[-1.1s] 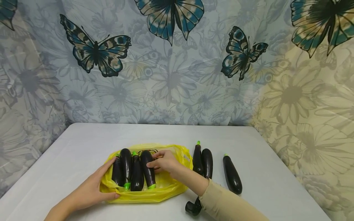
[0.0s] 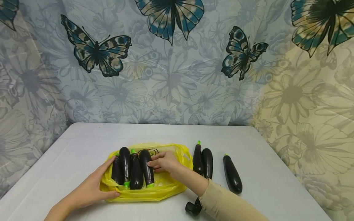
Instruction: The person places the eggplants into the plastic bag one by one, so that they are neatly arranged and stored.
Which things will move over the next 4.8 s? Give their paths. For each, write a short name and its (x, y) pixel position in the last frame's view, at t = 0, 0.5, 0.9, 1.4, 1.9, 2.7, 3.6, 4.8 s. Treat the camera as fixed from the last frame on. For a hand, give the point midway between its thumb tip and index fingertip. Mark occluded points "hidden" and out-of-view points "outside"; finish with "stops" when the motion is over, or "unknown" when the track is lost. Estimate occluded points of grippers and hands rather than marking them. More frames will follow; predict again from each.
right hand: (153, 162) (154, 162) (154, 162) (160, 160) (183, 155) (221, 152) (242, 151) (237, 157)

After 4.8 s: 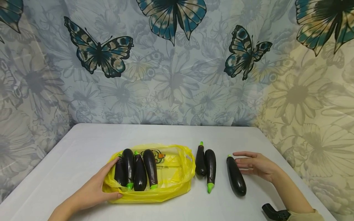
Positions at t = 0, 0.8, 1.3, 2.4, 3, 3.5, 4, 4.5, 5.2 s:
right hand: (240, 158) (238, 160) (236, 161) (235, 163) (236, 162) (236, 160) stops

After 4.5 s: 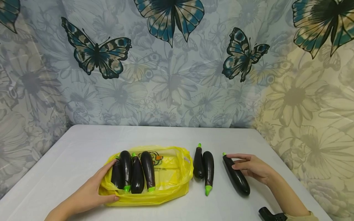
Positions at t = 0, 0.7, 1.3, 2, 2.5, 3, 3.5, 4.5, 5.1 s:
dark purple eggplant: (236, 175) (235, 173) (234, 172) (230, 170) (228, 172) (226, 172) (224, 172) (192, 166) (170, 161)
right hand: (235, 161) (235, 159) (234, 158) (232, 157) (229, 157) (228, 157) (225, 157) (193, 149) (173, 145)

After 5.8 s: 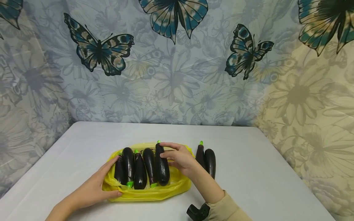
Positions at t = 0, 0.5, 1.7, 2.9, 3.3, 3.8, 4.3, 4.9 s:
right hand: (164, 150) (163, 153) (165, 160) stops

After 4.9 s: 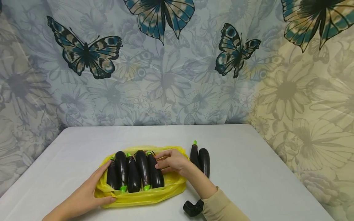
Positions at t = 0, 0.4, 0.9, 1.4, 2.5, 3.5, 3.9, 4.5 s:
right hand: (159, 163) (160, 163) (160, 162) (162, 159) (205, 146) (213, 151) (210, 152) (209, 153)

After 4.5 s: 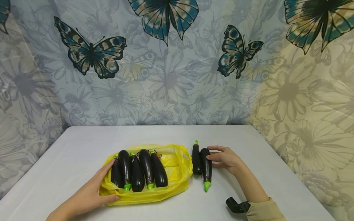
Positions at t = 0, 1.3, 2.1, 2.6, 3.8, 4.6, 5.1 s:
dark purple eggplant: (207, 168) (207, 169) (208, 169) (210, 170) (206, 161) (175, 149) (169, 158)
right hand: (212, 153) (211, 154) (212, 154) (213, 155) (211, 146) (183, 134) (171, 145)

